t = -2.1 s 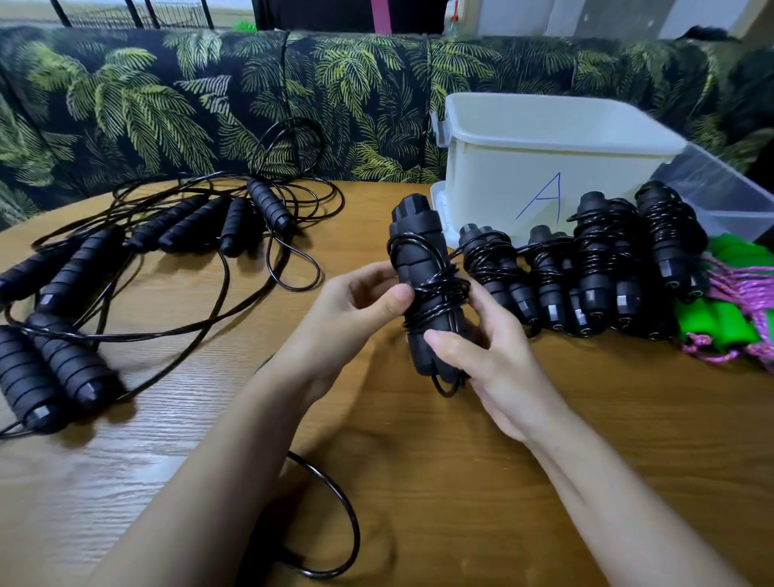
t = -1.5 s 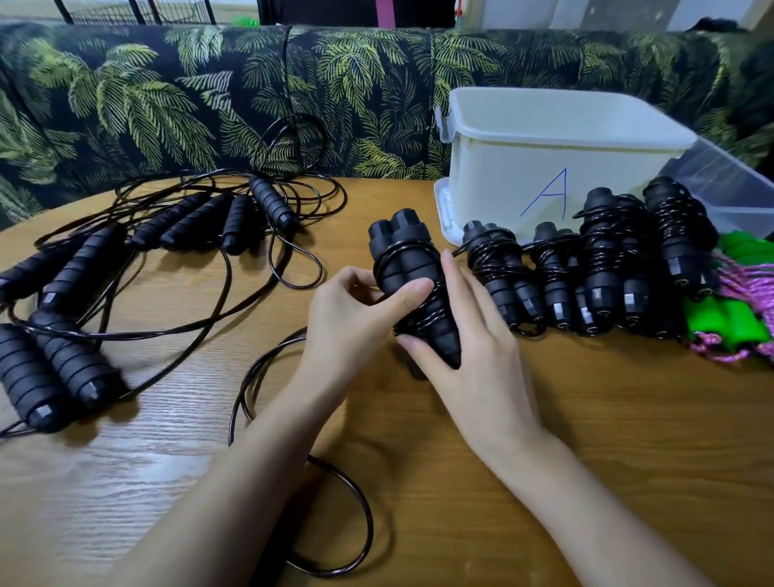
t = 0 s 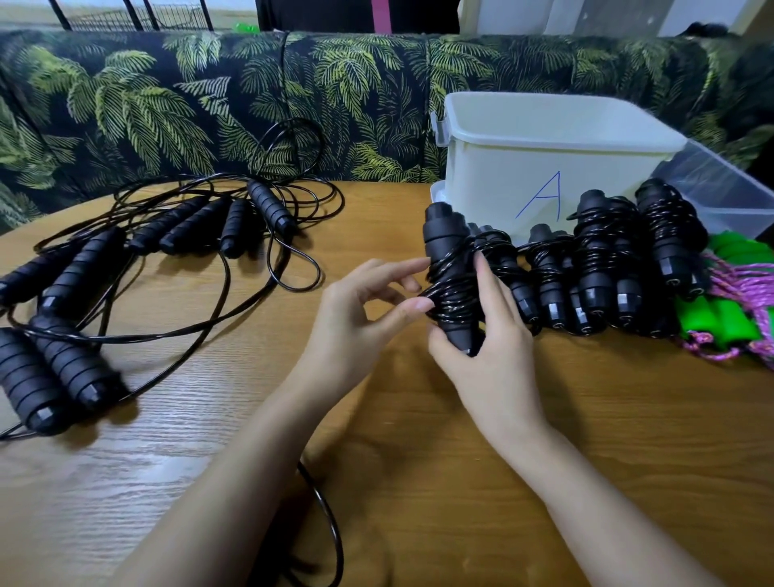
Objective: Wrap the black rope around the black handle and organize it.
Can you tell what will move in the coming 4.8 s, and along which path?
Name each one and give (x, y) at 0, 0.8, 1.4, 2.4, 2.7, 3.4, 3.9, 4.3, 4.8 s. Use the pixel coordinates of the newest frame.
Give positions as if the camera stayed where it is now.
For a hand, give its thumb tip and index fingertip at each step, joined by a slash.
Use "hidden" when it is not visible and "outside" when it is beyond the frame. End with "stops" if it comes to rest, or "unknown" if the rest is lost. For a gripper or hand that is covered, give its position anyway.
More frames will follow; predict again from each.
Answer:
black jump rope with foam handles: (452, 281) (442, 280) (433, 284) (418, 290) (441, 284) (451, 276) (429, 280) (429, 280) (414, 290)
left hand: (428, 298)/(426, 258) (414, 291)/(406, 285) (406, 287)/(416, 269) (412, 289)/(386, 281) (423, 313)/(408, 276) (415, 287)/(417, 242) (409, 297)/(394, 257) (397, 284)/(391, 256) (394, 277)/(407, 261)
right hand: (427, 326)/(476, 252) (440, 316)/(444, 255) (439, 314)/(441, 257) (413, 338)/(418, 259) (422, 344)/(458, 250) (418, 330)/(473, 240) (411, 335)/(446, 242) (418, 319)/(448, 246) (409, 321)/(428, 251)

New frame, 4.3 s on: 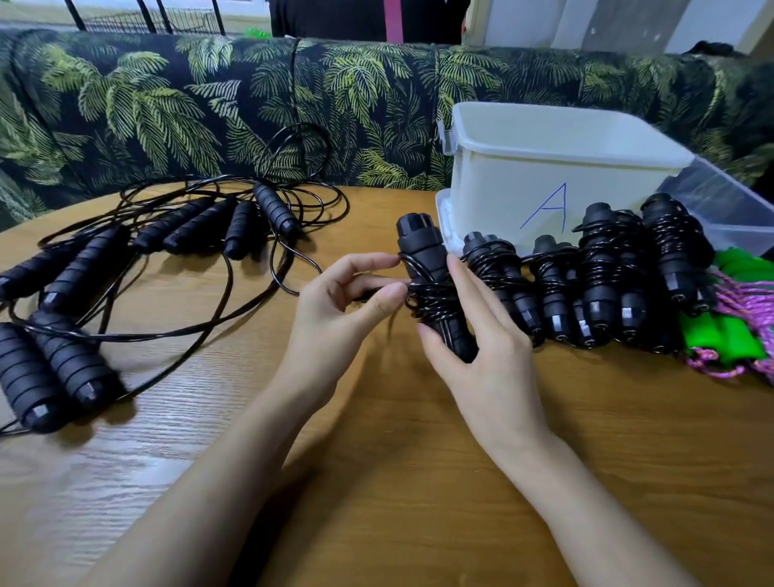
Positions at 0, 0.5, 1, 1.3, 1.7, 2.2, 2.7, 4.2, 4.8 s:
black jump rope with foam handles: (433, 288) (418, 297) (399, 313) (414, 311) (424, 309) (434, 299) (432, 299) (426, 309) (425, 296)
left hand: (401, 291)/(395, 263) (398, 284)/(411, 268) (401, 294)/(388, 292) (394, 292)/(391, 292) (398, 296)/(388, 283) (415, 309)/(405, 280) (405, 299)/(385, 252) (390, 298)/(393, 274) (425, 315)/(419, 270)
right hand: (421, 327)/(453, 254) (412, 329)/(433, 259) (423, 330)/(418, 273) (441, 320)/(439, 261) (462, 312)/(453, 266) (390, 353)/(461, 257) (398, 338)/(440, 258) (427, 332)/(442, 257) (406, 356)/(453, 259)

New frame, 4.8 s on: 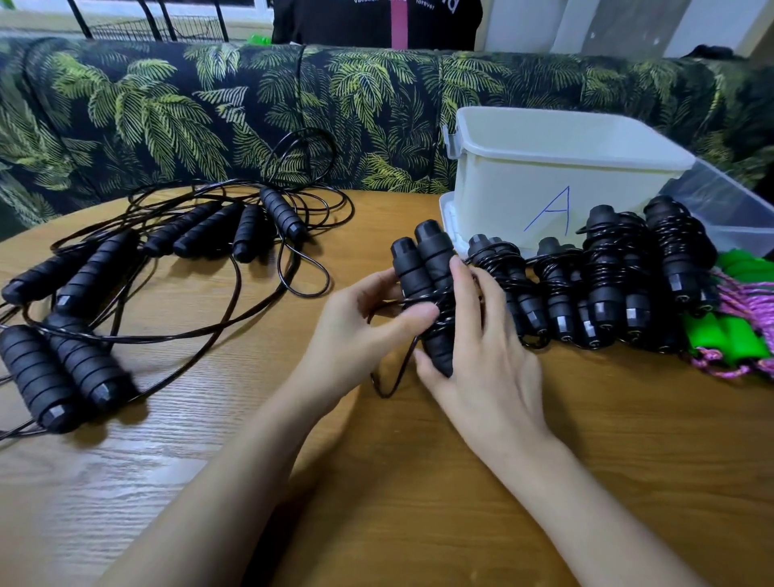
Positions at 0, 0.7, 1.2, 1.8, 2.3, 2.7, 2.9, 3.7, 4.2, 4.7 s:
black jump rope with foam handles: (433, 298) (435, 301) (440, 299) (435, 310) (421, 314) (424, 312) (440, 310) (417, 336) (415, 333) (439, 325)
left hand: (434, 316)/(427, 272) (399, 286)/(422, 274) (423, 301)/(438, 272) (407, 284)/(414, 261) (396, 290)/(383, 255) (427, 308)/(422, 270) (454, 345)/(426, 261) (375, 262)/(381, 293) (382, 276)/(390, 288) (386, 262)/(396, 281)
right hand: (414, 357)/(460, 261) (404, 348)/(461, 257) (423, 340)/(459, 257) (414, 334)/(435, 272) (424, 328)/(437, 258) (403, 354)/(421, 263) (430, 356)/(443, 267) (391, 382)/(421, 288) (386, 378)/(422, 270) (403, 370)/(451, 259)

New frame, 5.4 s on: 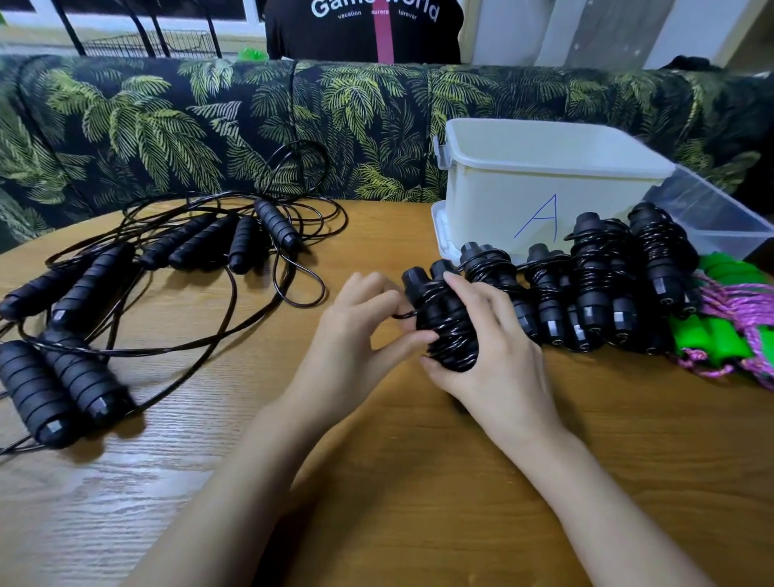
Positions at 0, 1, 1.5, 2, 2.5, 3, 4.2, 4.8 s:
black jump rope with foam handles: (444, 324) (417, 338) (429, 340) (413, 347) (517, 231) (522, 242) (530, 258) (530, 258)
black jump rope with foam handles: (260, 235) (260, 235) (260, 235) (260, 235) (260, 235) (260, 235) (303, 233) (301, 382)
left hand: (432, 327)/(403, 330) (374, 285)/(401, 286) (386, 286)/(390, 269) (384, 283)/(405, 288) (364, 299)/(369, 297) (352, 301)/(362, 301) (266, 246)/(263, 232) (301, 376)/(277, 353)
right hand: (423, 361)/(446, 277) (389, 374)/(415, 277) (406, 380)/(423, 282) (386, 393)/(413, 279) (490, 254)/(538, 198) (486, 271)/(528, 222) (335, 243)/(339, 228) (359, 431)/(343, 406)

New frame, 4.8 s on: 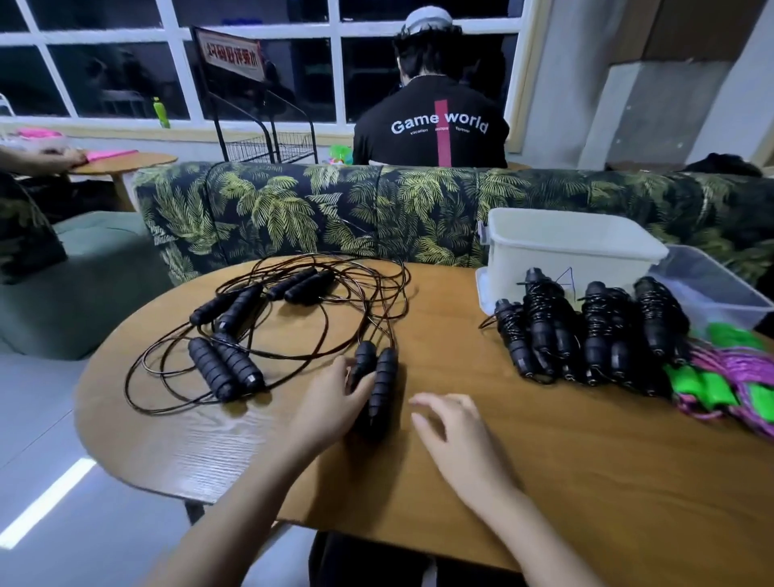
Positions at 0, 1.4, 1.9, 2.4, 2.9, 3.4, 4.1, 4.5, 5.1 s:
black jump rope with foam handles: (374, 381) (410, 402) (413, 402) (370, 395) (389, 370) (390, 372) (392, 373) (393, 369) (409, 391)
left hand: (376, 374)/(359, 361) (386, 428)/(408, 379) (399, 421)/(409, 384) (358, 414)/(363, 389) (390, 387)/(386, 365) (411, 406)/(385, 363) (379, 395)/(380, 358) (380, 391)/(371, 351) (394, 413)/(386, 329)
right hand: (413, 411)/(403, 396) (452, 420)/(460, 418) (464, 417)/(467, 416) (472, 399)/(484, 397) (432, 412)/(438, 424) (370, 451)/(385, 468) (460, 402)/(467, 412) (463, 398)/(465, 412) (412, 324)/(428, 346)

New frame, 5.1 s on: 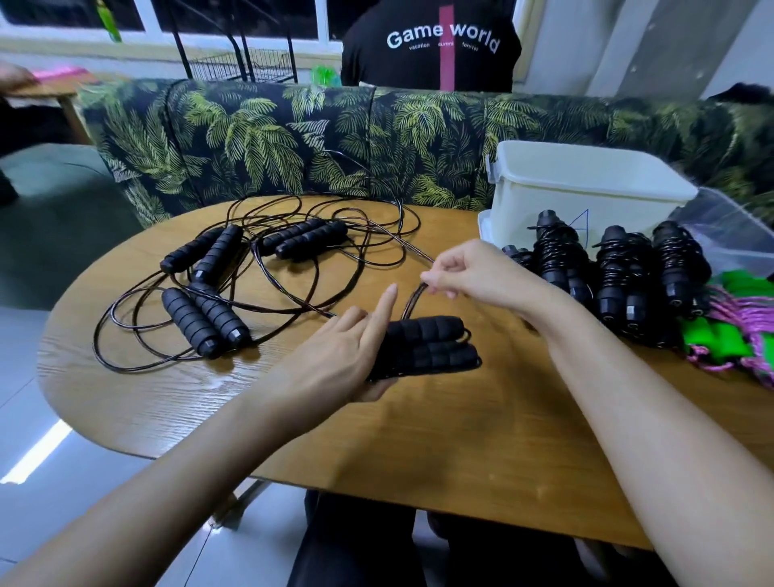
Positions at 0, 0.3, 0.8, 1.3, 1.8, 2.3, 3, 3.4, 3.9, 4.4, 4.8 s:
black jump rope with foam handles: (414, 347) (389, 315) (416, 292) (437, 300) (408, 281) (384, 279) (419, 310) (404, 291) (415, 278) (376, 251) (357, 261)
left hand: (397, 371)/(389, 280) (372, 362)/(355, 271) (399, 327)/(374, 270) (457, 339)/(415, 270) (413, 310)/(388, 248) (391, 308)/(368, 248) (437, 349)/(395, 265) (423, 326)/(377, 260) (442, 317)/(395, 243) (387, 274)/(361, 229) (363, 291)/(346, 240)
right hand: (417, 274)/(434, 298) (391, 286)/(404, 320) (424, 340)/(414, 355) (418, 347)/(425, 354) (472, 345)/(498, 361) (502, 317)/(512, 344) (439, 271)/(437, 288) (456, 352)/(455, 363) (425, 375)/(436, 372) (477, 347)/(491, 368) (480, 290)/(497, 328)

